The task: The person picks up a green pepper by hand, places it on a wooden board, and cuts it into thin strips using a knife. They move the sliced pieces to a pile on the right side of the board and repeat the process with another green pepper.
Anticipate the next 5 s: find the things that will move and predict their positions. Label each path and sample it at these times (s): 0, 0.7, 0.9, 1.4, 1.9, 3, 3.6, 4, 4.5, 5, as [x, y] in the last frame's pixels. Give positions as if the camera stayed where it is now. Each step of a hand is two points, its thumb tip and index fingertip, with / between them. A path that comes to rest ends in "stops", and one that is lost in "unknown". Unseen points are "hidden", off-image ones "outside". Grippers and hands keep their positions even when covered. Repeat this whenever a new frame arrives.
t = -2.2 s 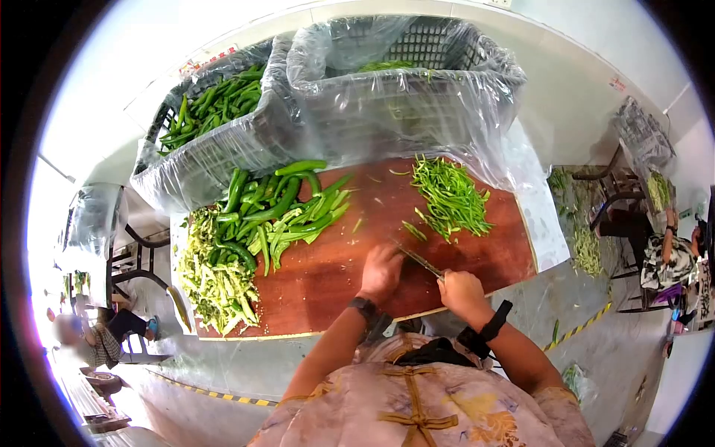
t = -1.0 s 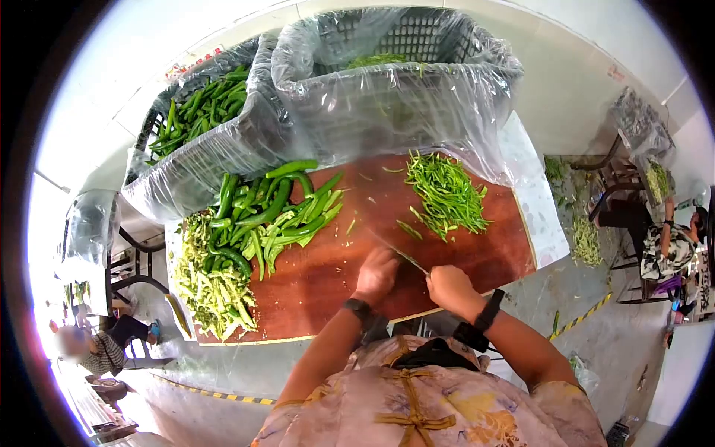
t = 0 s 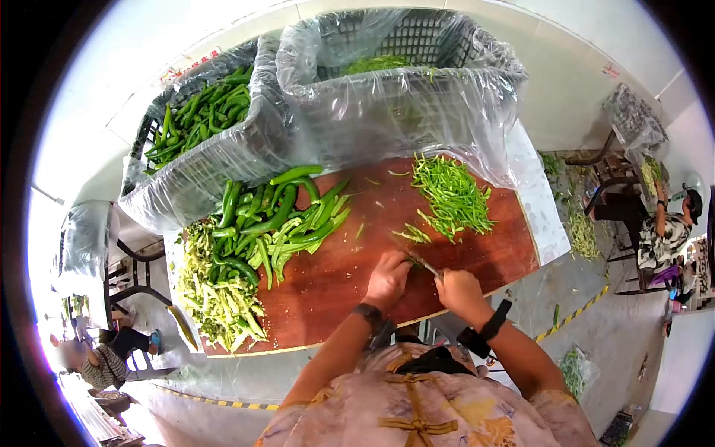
kitchen knife: [421, 263] [402, 252] [411, 235] [422, 270] [410, 263] [406, 262] [411, 265] [404, 257] [411, 254] [398, 256]
small bunch of pepper strips: [414, 234] [414, 234] [417, 235] [433, 225] [433, 225] hidden hidden hidden hidden hidden
right hand: [436, 278]/[444, 280] [410, 263]/[419, 266] [422, 255]/[432, 258] [440, 289]/[447, 288] [432, 290]/[439, 292] [429, 286]/[437, 291] [433, 288]/[441, 289] [427, 286]/[436, 289] [430, 280]/[438, 283] [422, 283]/[430, 287]

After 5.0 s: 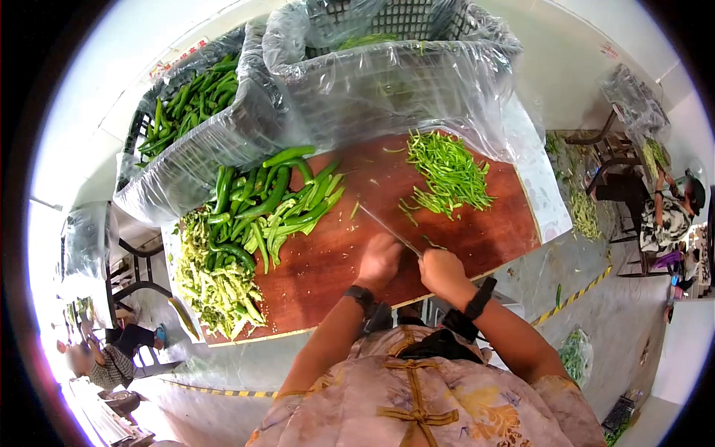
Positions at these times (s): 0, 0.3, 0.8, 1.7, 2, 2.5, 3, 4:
kitchen knife: [394, 234] [398, 209] [403, 240] [403, 237] [384, 219] [401, 232] [399, 231] [397, 218]
right hand: [420, 261]/[428, 265] [417, 238]/[426, 243] [426, 268]/[435, 271] [422, 264]/[432, 267] [405, 248]/[415, 252] [421, 262]/[430, 266] [420, 263]/[428, 267] [417, 250]/[426, 255]

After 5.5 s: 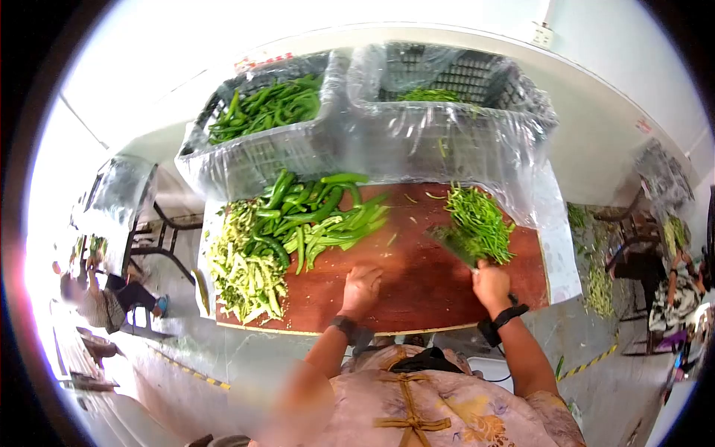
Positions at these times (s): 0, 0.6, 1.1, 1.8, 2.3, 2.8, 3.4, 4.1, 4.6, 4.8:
kitchen knife: [455, 248] [451, 267] [462, 284] [457, 286] [458, 281] [453, 278] [443, 277] stops
green pepper piece: hidden [361, 220] [373, 224] [414, 276] [426, 275] stops
left hand: [379, 276]/[380, 269] [346, 241]/[347, 227] [381, 245]/[376, 234] [405, 278]/[414, 273] [427, 295]/[438, 280] [435, 292]/[445, 275] [434, 291]/[441, 280] stops
right hand: [475, 270]/[481, 265] [467, 290]/[474, 292] [473, 307]/[477, 305] [469, 310]/[475, 304] [470, 307]/[475, 304] [468, 303]/[474, 304] [460, 302]/[468, 303] stops

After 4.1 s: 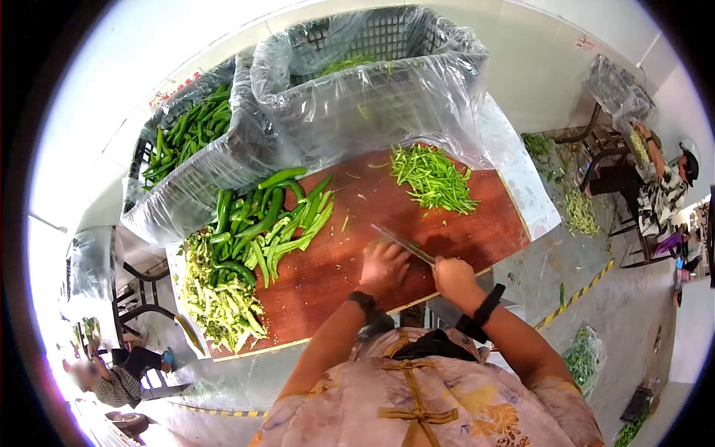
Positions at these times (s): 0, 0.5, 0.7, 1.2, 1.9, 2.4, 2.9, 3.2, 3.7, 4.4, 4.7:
kitchen knife: [409, 247] [409, 248] [408, 248] [402, 240] [393, 231] [407, 250] [395, 237] [405, 247] [397, 245] [407, 250] [405, 249]
left hand: [406, 263]/[410, 248] [402, 261]/[406, 247] [401, 261]/[405, 248] [402, 259]/[406, 246] [401, 259]/[405, 248] [397, 258]/[403, 250] [398, 257]/[403, 249] [396, 258]/[401, 248] stops
right hand: [433, 266]/[440, 265] [432, 269]/[441, 270] [431, 269]/[440, 270] [424, 257]/[433, 257] [414, 250]/[420, 250] [432, 273]/[438, 270] [416, 256]/[424, 256] [429, 266]/[437, 265] [421, 265]/[427, 266] [432, 272]/[440, 270] [431, 271]/[437, 272]

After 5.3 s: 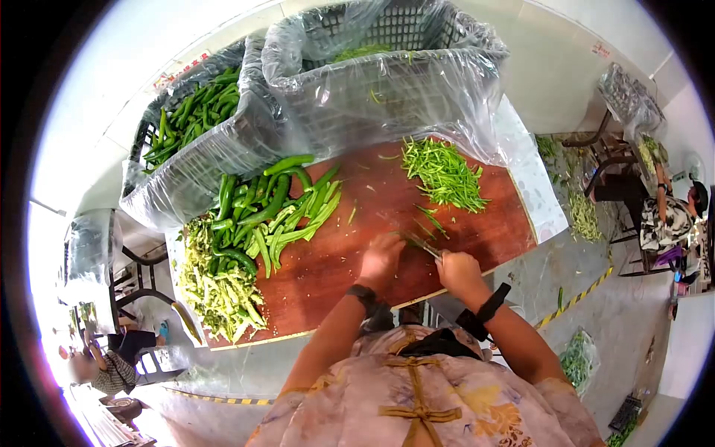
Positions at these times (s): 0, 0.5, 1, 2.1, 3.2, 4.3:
kitchen knife: [420, 242] [413, 246] [392, 218] [400, 218] [403, 242] [391, 234]
right hand: [437, 259]/[444, 258] [437, 269]/[444, 269] [415, 238]/[422, 240] [414, 235]/[423, 238] [426, 262]/[435, 263] [415, 255]/[424, 258]

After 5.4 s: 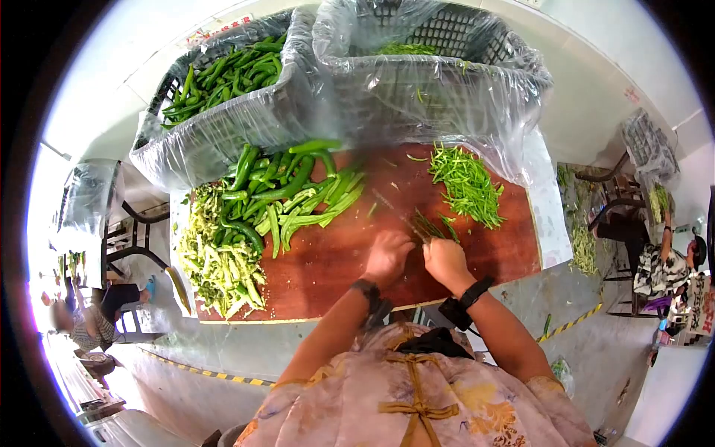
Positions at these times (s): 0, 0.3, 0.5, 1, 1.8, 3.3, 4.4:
kitchen knife: [406, 220] [422, 237] [415, 245] [416, 245] [417, 241] [408, 222] [412, 239]
right hand: [423, 244]/[433, 249] [441, 260]/[449, 264] [437, 267]/[444, 268] [437, 267]/[445, 269] [433, 258]/[441, 260] [423, 248]/[433, 253] [429, 266]/[441, 269]

